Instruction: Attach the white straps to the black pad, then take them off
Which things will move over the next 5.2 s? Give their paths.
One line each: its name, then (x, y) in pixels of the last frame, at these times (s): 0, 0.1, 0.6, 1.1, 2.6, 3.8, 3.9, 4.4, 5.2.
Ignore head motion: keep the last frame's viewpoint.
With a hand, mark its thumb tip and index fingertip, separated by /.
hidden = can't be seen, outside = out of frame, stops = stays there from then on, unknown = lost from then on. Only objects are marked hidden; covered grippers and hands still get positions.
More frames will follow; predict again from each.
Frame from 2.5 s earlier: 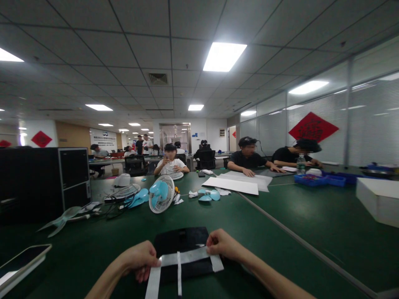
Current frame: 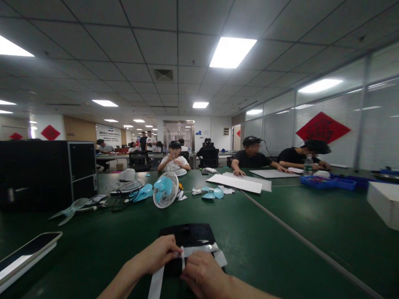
left hand: (180, 254)/(183, 260) (180, 254)/(183, 261) (182, 252)/(182, 261) (183, 257)/(181, 261) (174, 254)/(180, 255) (160, 259)/(165, 255) (159, 260)/(164, 256) (154, 263)/(161, 256) (139, 230)/(137, 235)
right hand: (184, 278)/(184, 278) (185, 274)/(187, 276) (184, 286)/(184, 283) (181, 292)/(185, 288) (186, 262)/(184, 262) (215, 252)/(209, 255) (215, 252)/(210, 255) (217, 252)/(214, 254) (188, 233)/(184, 228)

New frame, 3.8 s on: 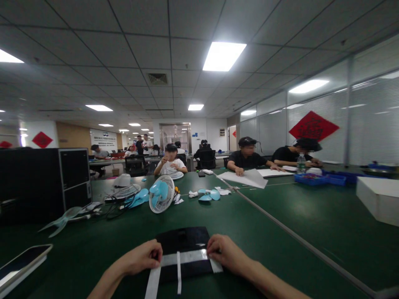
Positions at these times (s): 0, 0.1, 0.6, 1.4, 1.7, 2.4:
black pad: (183, 251) (183, 251) (183, 251) (181, 253) (182, 252) (253, 227)
white straps: (181, 257) (181, 257) (181, 258) (179, 258) (180, 258) (245, 218)
left hand: (155, 266)/(160, 262) (154, 267)/(159, 262) (149, 270)/(157, 263) (134, 237)/(132, 242) (131, 239)/(129, 243) (131, 241)/(130, 243)
right hand: (211, 255)/(205, 259) (211, 255)/(206, 258) (213, 255)/(210, 257) (184, 237)/(180, 232) (183, 237)/(180, 232) (258, 211)/(257, 212)

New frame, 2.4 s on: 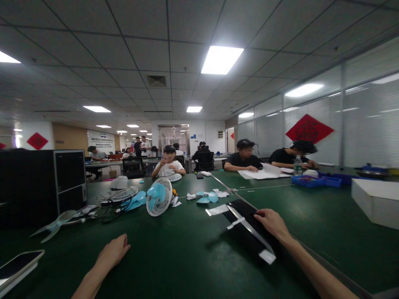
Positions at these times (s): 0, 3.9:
black pad: (251, 230) (270, 240)
white straps: (243, 221) (260, 233)
right hand: (255, 214)/(254, 214) (275, 219)/(279, 228)

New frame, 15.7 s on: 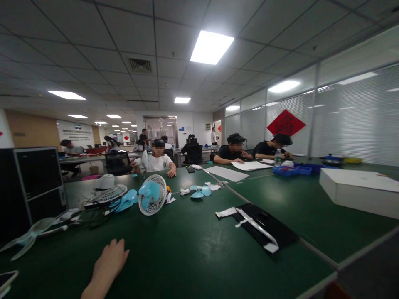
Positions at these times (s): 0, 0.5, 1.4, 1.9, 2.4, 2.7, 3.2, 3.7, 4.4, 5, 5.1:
black pad: (263, 226) (263, 226) (263, 226) (263, 226) (263, 226) (263, 226) (263, 226) (262, 227) (229, 219) (188, 252) (187, 252)
white straps: (249, 219) (249, 219) (250, 221) (251, 221) (248, 210) (226, 192) (221, 213) stops
left hand: (127, 251)/(125, 244) (126, 251)/(125, 245) (127, 252)/(123, 245) (125, 251)/(121, 245) (125, 251)/(123, 244) (125, 251)/(122, 245) (126, 252)/(123, 246) (127, 251)/(124, 245) (126, 250)/(122, 244) (137, 242)/(137, 245) (137, 241)/(136, 245)

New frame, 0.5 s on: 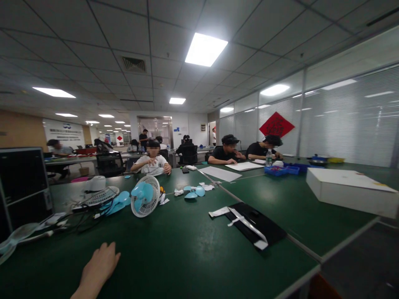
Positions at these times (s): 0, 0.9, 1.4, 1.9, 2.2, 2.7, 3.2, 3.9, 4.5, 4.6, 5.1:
black pad: (255, 224) (255, 224) (255, 224) (255, 224) (255, 224) (255, 224) (254, 225) (222, 219) (182, 252) stops
white straps: (241, 218) (243, 219) (244, 220) (240, 209) (219, 191) (214, 212) stops
left hand: (118, 255)/(116, 249) (118, 256)/(115, 249) (116, 255)/(113, 249) (117, 255)/(115, 248) (117, 255)/(114, 249) (117, 256)/(115, 250) (119, 255)/(116, 249) (117, 254)/(114, 248) (129, 245)/(129, 248) (129, 244)/(128, 248) (136, 245)/(135, 247)

